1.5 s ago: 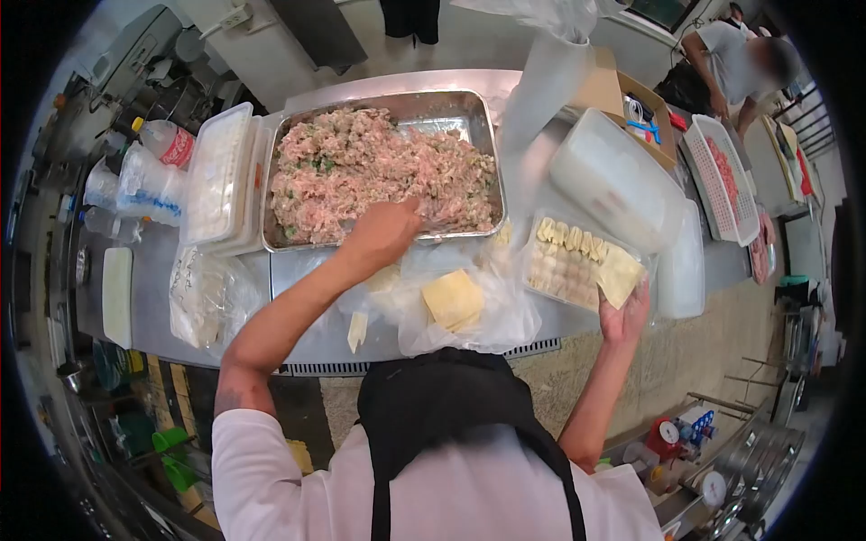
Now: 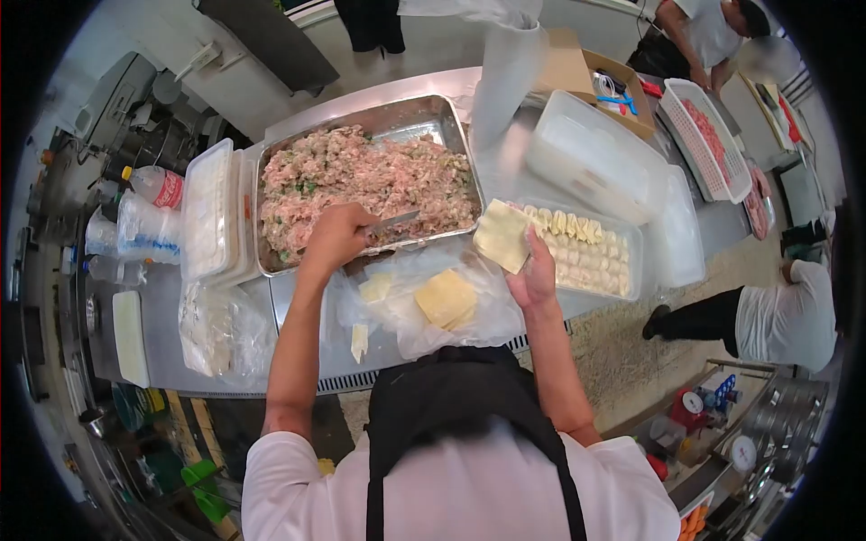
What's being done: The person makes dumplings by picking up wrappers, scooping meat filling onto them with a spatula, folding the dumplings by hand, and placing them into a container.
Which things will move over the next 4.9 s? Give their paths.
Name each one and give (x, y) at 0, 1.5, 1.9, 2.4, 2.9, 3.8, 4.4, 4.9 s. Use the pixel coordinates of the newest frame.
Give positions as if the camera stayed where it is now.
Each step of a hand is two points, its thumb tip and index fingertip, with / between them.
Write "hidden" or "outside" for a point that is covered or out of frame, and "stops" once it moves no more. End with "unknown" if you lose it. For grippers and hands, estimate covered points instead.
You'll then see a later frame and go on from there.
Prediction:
metal spatula: (390, 222) (396, 233) (400, 236) (448, 245) (439, 232) (395, 227) (382, 232) (364, 235)
yellow dumpling wrapper: (503, 234) (510, 230) (495, 233) (485, 222) (476, 200) (619, 240) (603, 234) (603, 234)
left hand: (363, 231)/(377, 220) (376, 241)/(383, 233) (365, 247)/(380, 233) (413, 271)/(422, 257) (403, 271)/(415, 251) (360, 278)/(363, 250) (356, 276)/(355, 249) (339, 270)/(344, 255)
right hand: (531, 226)/(509, 208) (538, 219)/(519, 205) (522, 221)/(497, 208) (507, 210)/(481, 197) (489, 232)/(481, 197) (616, 228)/(619, 230) (606, 234)/(617, 227) (450, 313)/(444, 303)

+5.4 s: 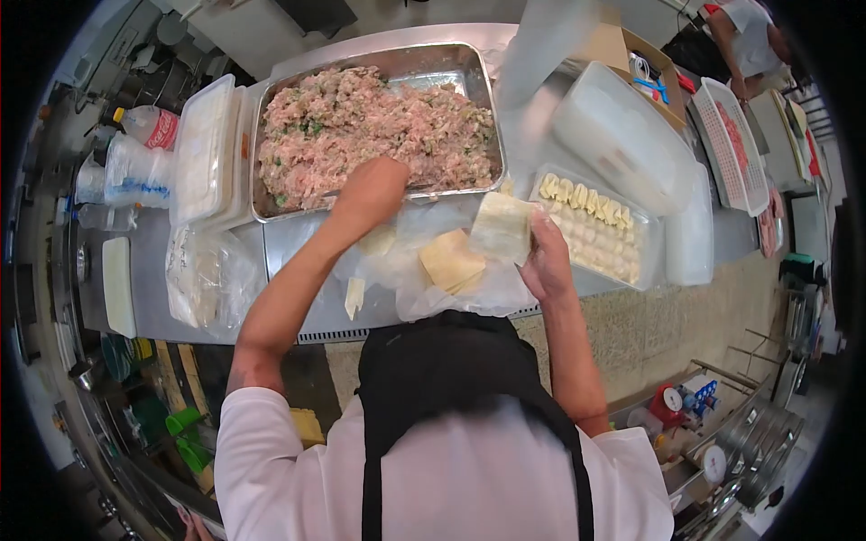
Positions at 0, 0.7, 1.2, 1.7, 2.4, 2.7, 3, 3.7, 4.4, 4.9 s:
metal spatula: (413, 188) (414, 190) (462, 211) (429, 185) (431, 196) (471, 213) (483, 211) (453, 178) (440, 191) (437, 194)
yellow dumpling wrapper: (503, 226) (511, 212) (494, 196) (543, 202) (519, 210) (509, 196) (514, 192) (576, 210) (644, 223) (641, 230)
left hand: (391, 187)/(392, 188) (385, 202)/(400, 193) (422, 238)/(438, 220) (396, 201)/(419, 188) (383, 205)/(412, 190) (423, 236)/(447, 221) (436, 237)/(458, 219) (392, 229)/(416, 201) (390, 233)/(406, 204) (385, 236)/(400, 207)
right hand: (536, 214)/(516, 203) (538, 204)/(512, 190) (524, 188)/(502, 174) (568, 197)/(551, 179) (547, 202)/(526, 186) (536, 189)/(510, 172) (543, 185)/(520, 167) (563, 197)/(558, 211) (638, 222)/(653, 218) (636, 228)/(643, 228)

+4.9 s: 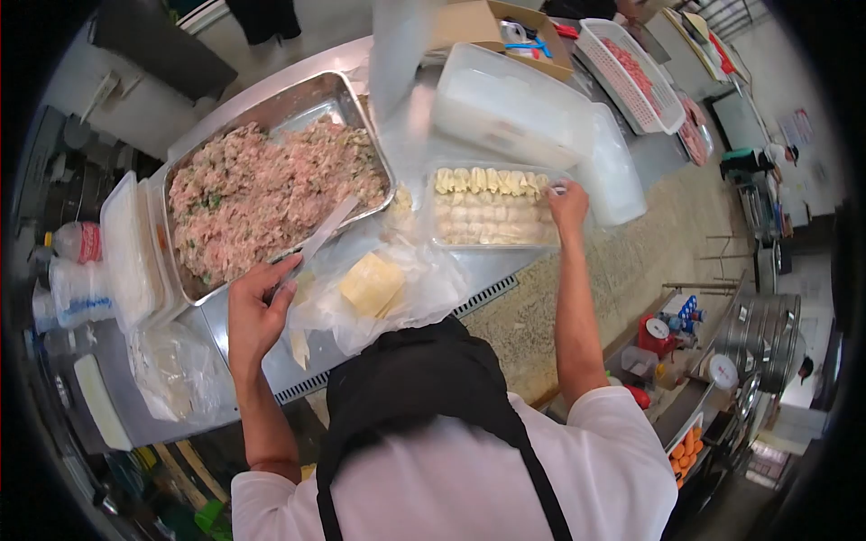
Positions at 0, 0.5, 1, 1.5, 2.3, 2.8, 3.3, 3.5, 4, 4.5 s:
metal spatula: (325, 233) (289, 236) (302, 221) (309, 221) (306, 235) (344, 244) (368, 237) (364, 236) (334, 232) (341, 232)
yellow dumpling wrapper: hidden (353, 286) (403, 243) (425, 244) (418, 226) (397, 216) (389, 203) (389, 197) (531, 198) (562, 182)
left hand: (291, 288)/(295, 257) (275, 280)/(273, 253) (276, 241)/(288, 226) (293, 231)/(295, 224) (283, 247)/(296, 233) (316, 279)/(326, 264) (342, 271)/(350, 254) (331, 277)/(339, 257) (297, 286)/(304, 257) (306, 286)/(313, 258)
right hand: (547, 189)/(554, 187) (370, 306)/(368, 298) (400, 235)/(390, 236) (452, 225)/(429, 212) (447, 206)/(421, 199) (416, 196)/(393, 189) (416, 185)/(391, 177) (411, 219)/(394, 199) (518, 184)/(512, 194) (555, 180)/(567, 175)

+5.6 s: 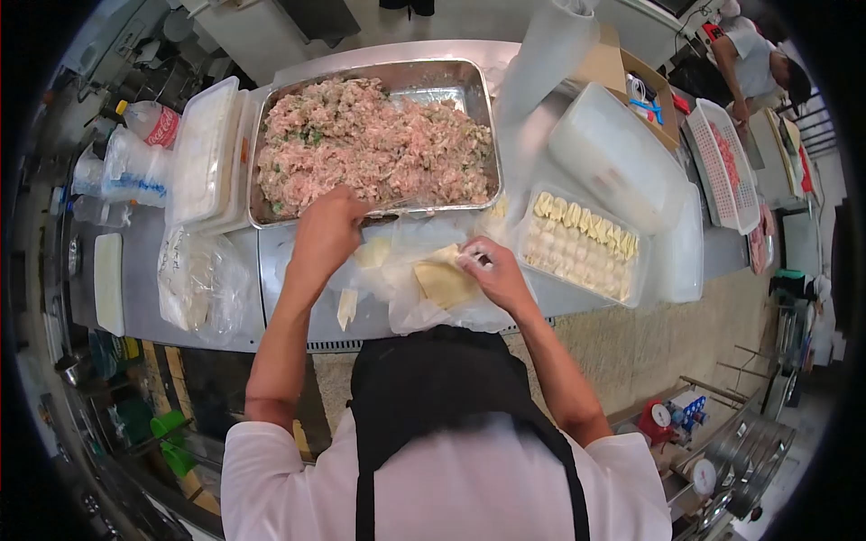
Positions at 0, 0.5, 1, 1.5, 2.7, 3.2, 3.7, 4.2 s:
metal spatula: (380, 215) (424, 189) (390, 190) (429, 205) (403, 187) (417, 195) (479, 230) (476, 233)
yellow dumpling wrapper: (448, 270) (514, 250) (531, 251) (513, 225) (532, 228) (515, 225) (512, 221) (519, 210)
left hand: (353, 217)/(366, 205) (407, 189)/(405, 187) (370, 191)/(369, 189) (394, 220)/(413, 206) (378, 200)/(397, 190) (371, 204)/(402, 196) (433, 251)/(453, 236) (437, 254)/(453, 239)
right hand: (459, 264)/(463, 263) (550, 239)/(516, 223) (547, 247)/(531, 231) (541, 221)/(517, 205) (559, 222)/(541, 205) (544, 219)/(521, 202) (539, 213)/(516, 197) (541, 226)/(526, 200)

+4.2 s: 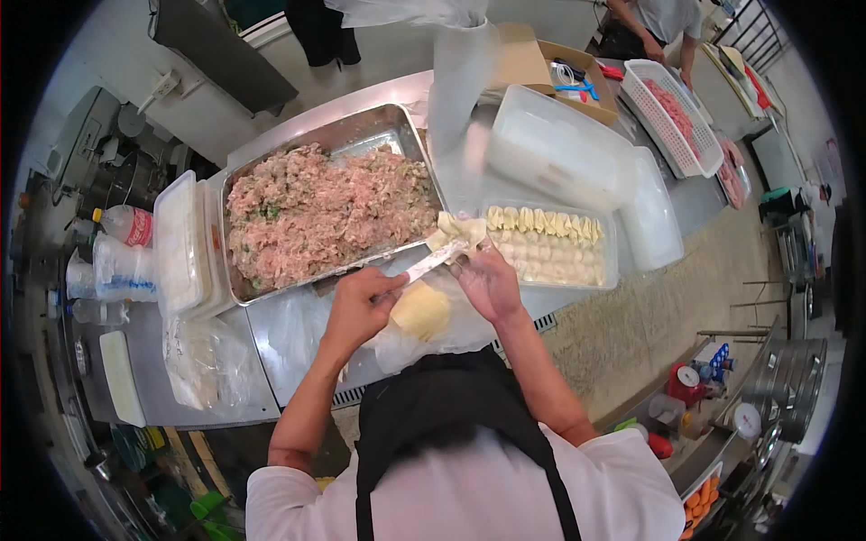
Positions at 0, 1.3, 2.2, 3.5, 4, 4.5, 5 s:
metal spatula: (425, 266) (496, 231) (563, 226) (602, 215) (495, 232) (352, 280) (327, 298)
yellow dumpling wrapper: (457, 234) (609, 236) (625, 247) (608, 224) (607, 231) hidden hidden
left hand: (395, 294)/(405, 277) (466, 262)/(480, 243) (535, 249)/(549, 234) (584, 236)/(584, 236) (454, 264)/(470, 245) (347, 317)/(341, 292) (324, 332)/(317, 312)
right hand: (480, 243)/(463, 223) (602, 236)/(614, 225) (617, 248)/(634, 238) (605, 228)/(612, 227) (608, 227)/(616, 226) (517, 256)/(517, 247) (413, 320)/(412, 315)

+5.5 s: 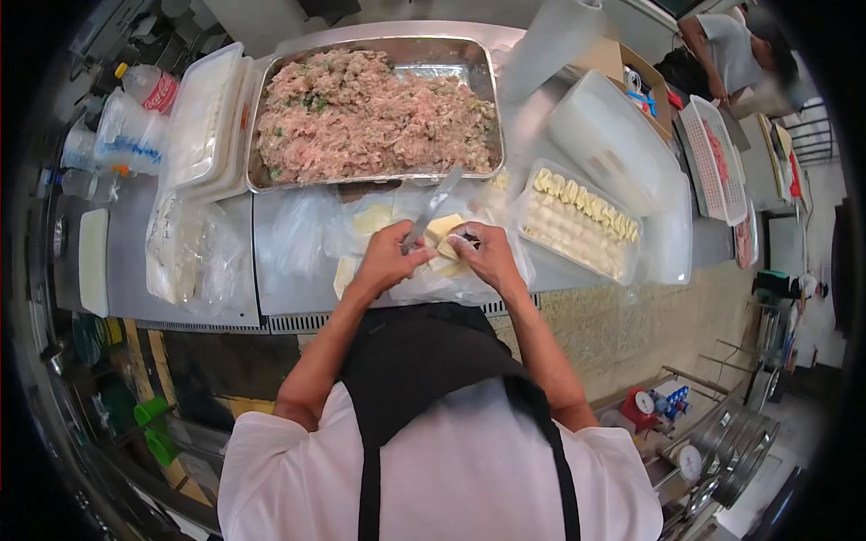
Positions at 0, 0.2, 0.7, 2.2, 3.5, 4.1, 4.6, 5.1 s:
metal spatula: (430, 208) (441, 201) (466, 167) (424, 165) (489, 192) (467, 159) (445, 176) (440, 181)
yellow dumpling wrapper: (445, 233) (454, 237) (540, 226) (520, 215) (522, 179) (594, 210) (560, 193) (547, 194)
left hand: (431, 251)/(421, 248) (441, 252)/(431, 246) (437, 178)/(443, 173) (397, 178)/(420, 167) (442, 215)/(469, 198) (413, 200)/(436, 169) (400, 220)/(418, 191) (402, 220)/(418, 191)
right hand: (454, 239)/(452, 236) (463, 231)/(463, 232) (575, 217)/(547, 197) (546, 208)/(524, 193) (544, 178)/(526, 156) (579, 198)/(569, 202) (543, 196)/(557, 182) (539, 190)/(563, 185)

